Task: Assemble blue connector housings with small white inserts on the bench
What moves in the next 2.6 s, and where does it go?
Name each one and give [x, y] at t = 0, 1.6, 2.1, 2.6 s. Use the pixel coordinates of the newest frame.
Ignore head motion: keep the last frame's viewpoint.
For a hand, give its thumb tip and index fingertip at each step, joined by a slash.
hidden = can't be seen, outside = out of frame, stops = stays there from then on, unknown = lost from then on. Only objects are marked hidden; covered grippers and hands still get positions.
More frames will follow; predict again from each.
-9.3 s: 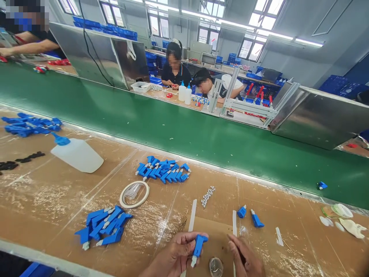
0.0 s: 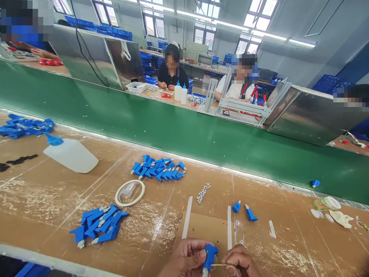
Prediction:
blue connector housing with white tip: [209, 258] [192, 244] [191, 231] [191, 232]
left hand: [207, 253]/[215, 251] [190, 238]/[198, 234] [186, 229]/[196, 226] [187, 229]/[195, 227]

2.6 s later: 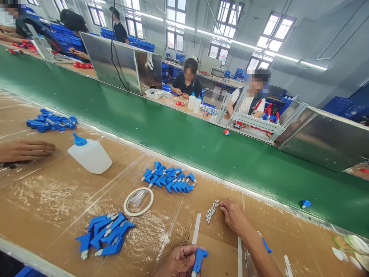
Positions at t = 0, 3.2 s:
blue connector housing with white tip: [199, 260] outside
left hand: [195, 256]/[202, 253] outside/[219, 264]

